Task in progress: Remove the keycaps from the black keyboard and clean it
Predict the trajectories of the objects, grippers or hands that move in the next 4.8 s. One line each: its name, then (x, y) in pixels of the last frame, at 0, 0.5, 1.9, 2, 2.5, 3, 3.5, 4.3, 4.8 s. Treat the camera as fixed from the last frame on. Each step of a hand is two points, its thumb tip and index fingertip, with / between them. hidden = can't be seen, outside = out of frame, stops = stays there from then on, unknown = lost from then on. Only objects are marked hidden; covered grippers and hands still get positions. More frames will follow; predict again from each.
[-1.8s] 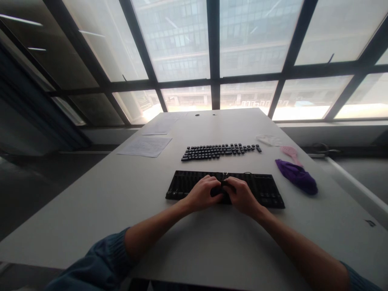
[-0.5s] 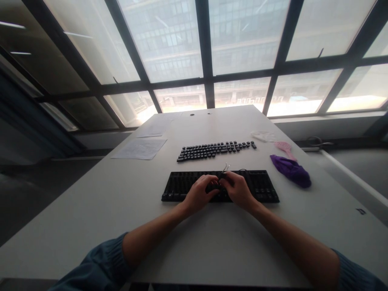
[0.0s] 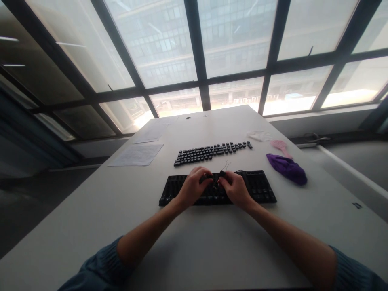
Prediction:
black wire keycap puller: (222, 174) (222, 175) (240, 168) stops
black keycap: (209, 177) (215, 155) hidden hidden hidden hidden hidden hidden hidden
wide black keycap: hidden hidden hidden hidden (226, 190) (224, 183) (222, 178) (222, 155) (221, 155)
left hand: (212, 178)/(212, 174) (216, 157)/(216, 156) (229, 197)/(230, 190) (229, 196)/(230, 191) (227, 194)/(229, 191) (223, 184)/(225, 184) (223, 178)/(223, 178) (221, 155)/(222, 154) (214, 148)/(214, 148)
right hand: (220, 178)/(219, 181) (219, 179)/(219, 182) (237, 169)/(237, 174) stops

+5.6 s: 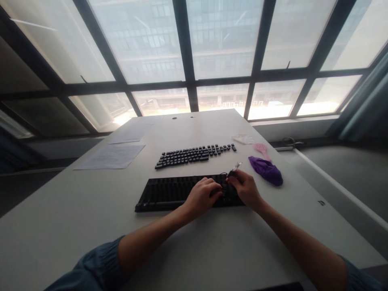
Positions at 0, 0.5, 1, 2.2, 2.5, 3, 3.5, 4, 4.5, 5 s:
black wire keycap puller: (232, 174) (234, 171) (233, 172) (235, 169) (235, 169) (238, 167) (242, 173) (236, 180) (233, 183) (236, 182)
black keycap: hidden (226, 194) (225, 192) (213, 154) (214, 156) hidden hidden hidden hidden hidden
left hand: (221, 193)/(223, 191) (227, 200)/(227, 194) (226, 197)/(227, 194) (215, 156)/(214, 155) (215, 157)/(214, 157) (218, 154)/(216, 155) (231, 182)/(232, 184) (227, 186)/(229, 188) (224, 191)/(230, 189) (233, 196)/(233, 195)
right hand: (230, 178)/(228, 180) (231, 175)/(231, 178) (231, 174)/(231, 178) (233, 172)/(232, 177) (232, 172)/(232, 177) (236, 169)/(235, 174) (240, 176)/(239, 181) (235, 184)/(234, 187) stops

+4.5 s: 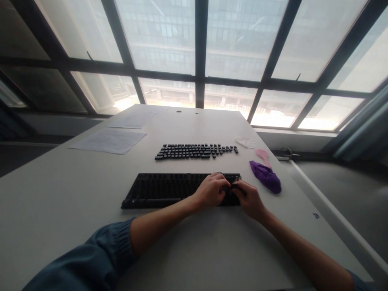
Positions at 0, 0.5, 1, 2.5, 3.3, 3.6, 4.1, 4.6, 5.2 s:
black wire keycap puller: (234, 184) (237, 184) (240, 182) (247, 177) (248, 176) (247, 177) (241, 181) (238, 184) (242, 182)
black keycap: hidden (230, 194) (233, 191) (221, 152) hidden hidden hidden hidden hidden
left hand: (224, 191)/(229, 190) (232, 198)/(232, 196) (233, 195)/(235, 190) (221, 155)/(222, 155) (222, 153)/(223, 153) (230, 180)/(232, 181) (230, 186)/(234, 187) (231, 192)/(235, 191) (237, 196)/(237, 194)
right hand: (234, 189)/(232, 192) (236, 188)/(234, 190) (239, 186)/(237, 188) (245, 181)/(244, 184) (246, 179)/(245, 183) (244, 180)/(244, 183) (241, 186)/(238, 187) stops

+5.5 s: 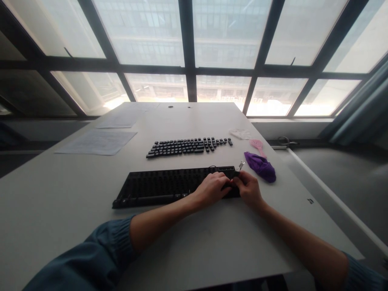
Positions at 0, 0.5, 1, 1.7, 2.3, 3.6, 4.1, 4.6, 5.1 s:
black keycap: (229, 184) (230, 184) (228, 181) (230, 178) (218, 144) hidden hidden hidden hidden
left hand: (230, 189)/(230, 186) (231, 188)/(231, 185) (229, 186)/(231, 179) (229, 182)/(231, 178) (218, 147)/(218, 146) (229, 179)/(230, 180) (228, 180)/(230, 181) (231, 186)/(234, 185) (232, 188)/(235, 186)

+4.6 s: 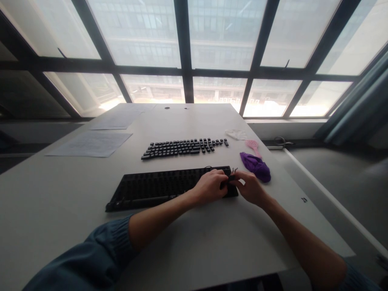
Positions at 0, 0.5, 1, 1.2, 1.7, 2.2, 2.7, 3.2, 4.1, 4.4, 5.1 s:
black wire keycap puller: (232, 177) (233, 181) (233, 177) (233, 175) (235, 173) (236, 168) (239, 166) (240, 164) (245, 162) (242, 163) (246, 161)
black keycap: hidden hidden (228, 183) (228, 183) (229, 180) (230, 180) (221, 142) (218, 146) hidden hidden hidden
long black keycap: hidden hidden hidden hidden hidden hidden hidden hidden (232, 190) (233, 188) (225, 159)
left hand: (226, 187)/(229, 185) (227, 189)/(230, 186) (229, 187)/(228, 186) (229, 187)/(228, 185) (230, 184)/(229, 182) (231, 185)/(232, 181) (221, 144)/(220, 144) (219, 149)/(218, 147) (242, 199)/(228, 186) (239, 193)/(229, 187) (232, 168)/(222, 162)
right hand: (232, 181)/(231, 182) (233, 183)/(230, 184) (231, 181)/(230, 181) (230, 180)/(230, 180) (232, 178)/(232, 179) (234, 172)/(235, 174) (235, 169)/(236, 173) (237, 168)/(238, 171) (241, 164)/(242, 168) (238, 165)/(240, 168) (242, 163)/(243, 166)

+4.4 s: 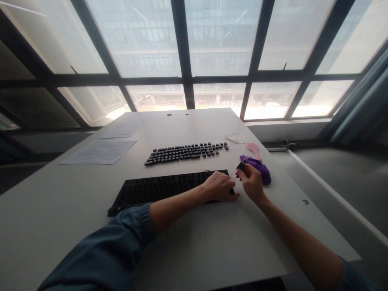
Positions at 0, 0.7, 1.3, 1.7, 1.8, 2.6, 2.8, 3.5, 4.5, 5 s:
black wire keycap puller: (241, 167) (244, 164) (245, 163) (246, 162) (247, 162) (244, 163) (242, 164) (232, 175) (230, 182) (228, 183)
long black keycap: (233, 191) (223, 162) (226, 161) (225, 158) (225, 157) stops
left hand: (239, 196)/(229, 190) (230, 171)/(221, 166) (229, 157)/(219, 160) (229, 162)/(225, 158) (227, 160)/(226, 156) (222, 151)/(221, 146) (223, 169)/(223, 170) (227, 197)/(225, 192) (229, 195)/(225, 190) (229, 198)/(226, 192)
right hand: (237, 169)/(239, 172) (241, 166)/(242, 169) (242, 165)/(243, 168) (243, 164)/(244, 167) (243, 164)/(244, 167) (241, 165)/(242, 168) (239, 168)/(239, 170) (230, 181)/(230, 181) (228, 186)/(229, 190) (228, 189)/(226, 191)

